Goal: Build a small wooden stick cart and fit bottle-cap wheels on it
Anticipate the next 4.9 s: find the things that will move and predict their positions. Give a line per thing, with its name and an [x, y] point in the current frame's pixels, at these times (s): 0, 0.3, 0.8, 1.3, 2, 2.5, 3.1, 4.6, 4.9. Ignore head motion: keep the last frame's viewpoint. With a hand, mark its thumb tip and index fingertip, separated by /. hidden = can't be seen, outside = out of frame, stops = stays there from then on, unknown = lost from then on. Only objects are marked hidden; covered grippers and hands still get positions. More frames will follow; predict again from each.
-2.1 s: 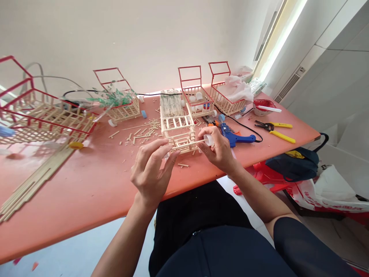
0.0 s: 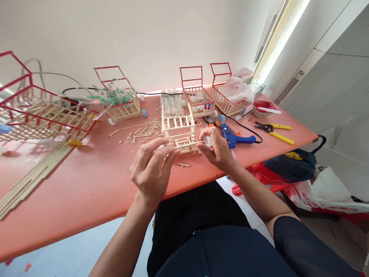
right hand: [195, 145]/[199, 140] [189, 150]/[199, 140] [188, 149]/[199, 141] stops

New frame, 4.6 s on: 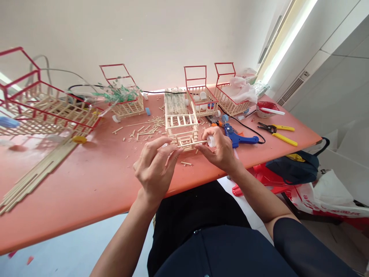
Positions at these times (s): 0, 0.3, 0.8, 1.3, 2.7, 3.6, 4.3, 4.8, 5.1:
right hand: [192, 146]/[202, 140] [192, 146]/[203, 141] [192, 146]/[202, 139] [193, 146]/[203, 139] [192, 145]/[203, 140] [199, 140]/[202, 137] stops

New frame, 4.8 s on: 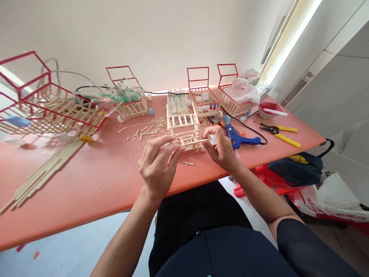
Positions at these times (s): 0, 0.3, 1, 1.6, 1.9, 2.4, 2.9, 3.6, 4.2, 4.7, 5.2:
blue hot glue gun: [236, 138] [236, 138] [236, 138] [236, 138] [236, 138] [236, 138] [236, 138] [235, 138] [248, 129] [255, 141] [230, 139]
right hand: [201, 141]/[203, 138] [202, 142]/[203, 138] [201, 141]/[203, 138] [200, 141]/[202, 135] [202, 143]/[203, 124] [222, 143]/[223, 123] [205, 146]/[201, 129] [243, 143]/[239, 136] [251, 135]/[248, 127] [249, 150]/[240, 148] [228, 150]/[231, 154]

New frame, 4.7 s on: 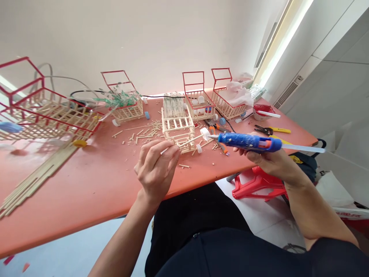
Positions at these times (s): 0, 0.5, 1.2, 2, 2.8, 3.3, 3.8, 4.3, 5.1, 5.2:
blue hot glue gun: [248, 142] [224, 141] [223, 141] [223, 142] [250, 129] [233, 137] stops
right hand: [242, 151]/[234, 150] [222, 152]/[225, 156] [220, 151]/[230, 155] [222, 151]/[226, 155] [245, 140]/[240, 129] [241, 142]/[237, 129] [209, 139]/[199, 122] [198, 140]/[196, 137] [197, 143]/[197, 140] [198, 143]/[197, 140]

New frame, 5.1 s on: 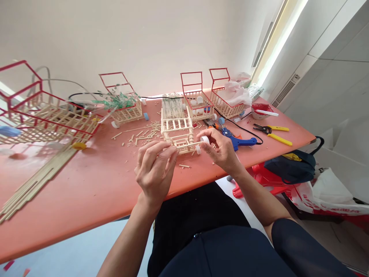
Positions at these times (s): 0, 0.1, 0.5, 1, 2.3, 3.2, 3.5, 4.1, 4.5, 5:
wooden axle with two white bottle-cap wheels: [184, 146] [185, 146] [184, 145] [184, 145] [185, 142] [183, 136] stops
unpainted wooden stick cart frame: [177, 132] [177, 132] [177, 132] [177, 132] [176, 128] [174, 124] stops
left hand: [175, 151]/[179, 148] [176, 151]/[178, 146] [174, 151]/[174, 144] [145, 145]/[148, 140] [165, 148]/[167, 149] [167, 147]/[165, 138] [172, 141]/[174, 138] [173, 140]/[177, 140] [173, 140]/[178, 140] [174, 141]/[177, 135]
right hand: [197, 143]/[197, 140] [197, 143]/[197, 140] [196, 147]/[198, 137] [212, 121]/[204, 126] [191, 138]/[191, 136] [189, 137]/[186, 131] [188, 135]/[184, 131] [186, 136]/[182, 134] [186, 135]/[183, 134] [187, 136]/[183, 130]

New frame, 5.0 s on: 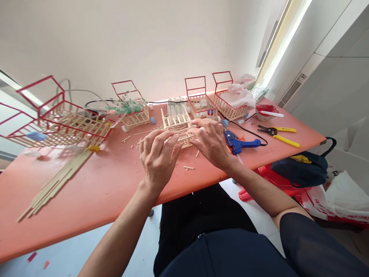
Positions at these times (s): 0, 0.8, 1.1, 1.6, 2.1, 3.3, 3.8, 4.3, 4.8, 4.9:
left hand: [178, 143]/[181, 137] [178, 141]/[182, 143] [178, 142]/[181, 137] [178, 141]/[181, 142] [128, 120]/[134, 114] [142, 123]/[134, 140] [136, 123]/[133, 136] [179, 147]/[173, 138] [176, 141]/[180, 140] [176, 141]/[181, 141]
right hand: [190, 139]/[186, 133] [190, 137]/[187, 137] [191, 138]/[187, 133] [190, 136]/[188, 135] [214, 104]/[205, 100] [223, 107]/[211, 105] [213, 115]/[207, 111] [190, 143]/[188, 134] [189, 137]/[187, 136] [189, 136]/[187, 136]

